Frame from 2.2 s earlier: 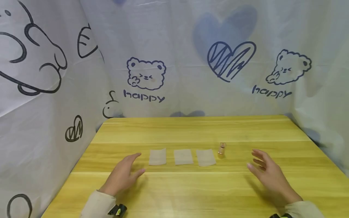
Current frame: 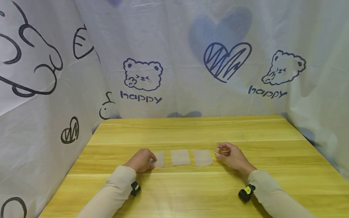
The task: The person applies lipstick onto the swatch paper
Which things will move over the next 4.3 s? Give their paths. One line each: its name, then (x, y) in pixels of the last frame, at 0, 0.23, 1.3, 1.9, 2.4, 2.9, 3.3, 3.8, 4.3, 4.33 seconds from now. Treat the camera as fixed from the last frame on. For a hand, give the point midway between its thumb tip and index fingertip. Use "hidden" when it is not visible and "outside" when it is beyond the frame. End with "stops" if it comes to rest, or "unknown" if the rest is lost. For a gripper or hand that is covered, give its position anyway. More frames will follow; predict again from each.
red lipstick in a metallic tube: (219, 151) (219, 151) (217, 147) (214, 147) (210, 147) (205, 152) (202, 156) (196, 159) (193, 160) (193, 160)
clear lipstick cap: (220, 146) (220, 146) (218, 141) (214, 141) (207, 143) (201, 148) (196, 154) (189, 159) (185, 161) (185, 161)
left hand: (156, 161) (156, 161) (156, 161) (156, 160) (163, 156) (173, 154) (179, 154) (183, 156) (184, 161) (185, 161)
right hand: (213, 149) (214, 150) (213, 145) (210, 145) (205, 147) (200, 150) (196, 154) (191, 157) (188, 158) (187, 158)

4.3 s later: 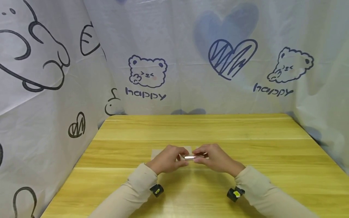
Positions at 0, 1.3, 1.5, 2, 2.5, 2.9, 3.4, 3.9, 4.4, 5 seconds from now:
red lipstick in a metallic tube: (196, 157) (198, 158) (201, 155) (204, 152) (205, 149) (205, 148) (205, 148) (205, 148) (205, 148) (199, 148)
clear lipstick cap: (188, 157) (183, 158) (182, 155) (180, 154) (180, 155) (180, 158) (180, 164) (178, 166) stops
left hand: (188, 158) (184, 158) (182, 154) (179, 154) (179, 156) (179, 159) (178, 165) (178, 165) (182, 161) (191, 142)
right hand: (191, 155) (193, 156) (197, 154) (199, 152) (200, 147) (201, 146) (201, 147) (201, 148) (201, 147) (197, 149)

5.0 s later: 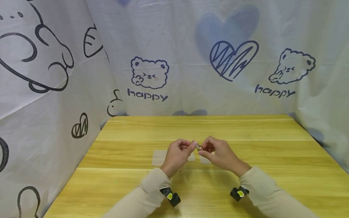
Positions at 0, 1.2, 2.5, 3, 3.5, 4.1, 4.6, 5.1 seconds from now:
red lipstick in a metallic tube: (201, 148) (196, 144) (197, 143) (195, 141) (190, 141) (185, 143) (183, 144) (176, 146)
square white swatch paper: (159, 157) (159, 157) (159, 157) (159, 157) (159, 157) (167, 157) stops
left hand: (192, 142) (192, 138) (190, 139) (173, 145) (160, 151) (163, 155) (164, 152) (161, 155)
right hand: (198, 149) (196, 144) (196, 140) (194, 140) (190, 140) (185, 141) (182, 141) (176, 143)

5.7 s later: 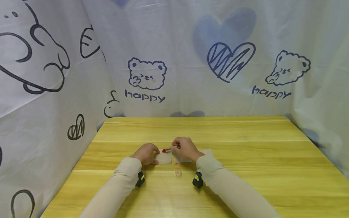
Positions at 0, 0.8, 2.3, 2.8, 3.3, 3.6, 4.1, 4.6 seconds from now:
red lipstick in a metallic tube: (171, 148) (170, 149) (172, 153) (178, 149) (186, 147) (189, 147) stops
left hand: (159, 156) (159, 156) (159, 156) (156, 156) (163, 151) (171, 150) (176, 152) (179, 154)
right hand: (171, 145) (170, 145) (173, 149) (178, 146) (185, 144) (188, 144) stops

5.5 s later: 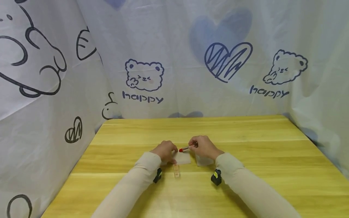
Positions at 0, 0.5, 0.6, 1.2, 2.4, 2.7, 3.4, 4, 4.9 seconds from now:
red lipstick in a metallic tube: (188, 148) (187, 148) (187, 148) (188, 151) (193, 150) (195, 148) (207, 146) (210, 147) (210, 148)
left hand: (176, 155) (176, 155) (176, 155) (176, 155) (177, 153) (181, 152) (193, 154) (198, 163) (198, 166)
right hand: (187, 145) (186, 145) (186, 145) (187, 147) (192, 147) (195, 146) (205, 144) (208, 144) (208, 145)

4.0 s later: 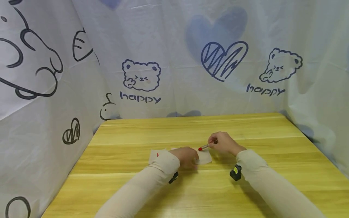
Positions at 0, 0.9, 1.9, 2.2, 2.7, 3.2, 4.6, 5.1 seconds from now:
red lipstick in a metallic tube: (207, 146) (207, 147) (210, 153) (210, 152) (212, 142) (206, 139) (191, 141) (190, 142)
left hand: (196, 161) (196, 164) (196, 163) (195, 162) (197, 152) (200, 147) (188, 137) (189, 136)
right hand: (205, 143) (206, 144) (210, 148) (210, 147) (210, 139) (206, 136) (194, 135) (194, 137)

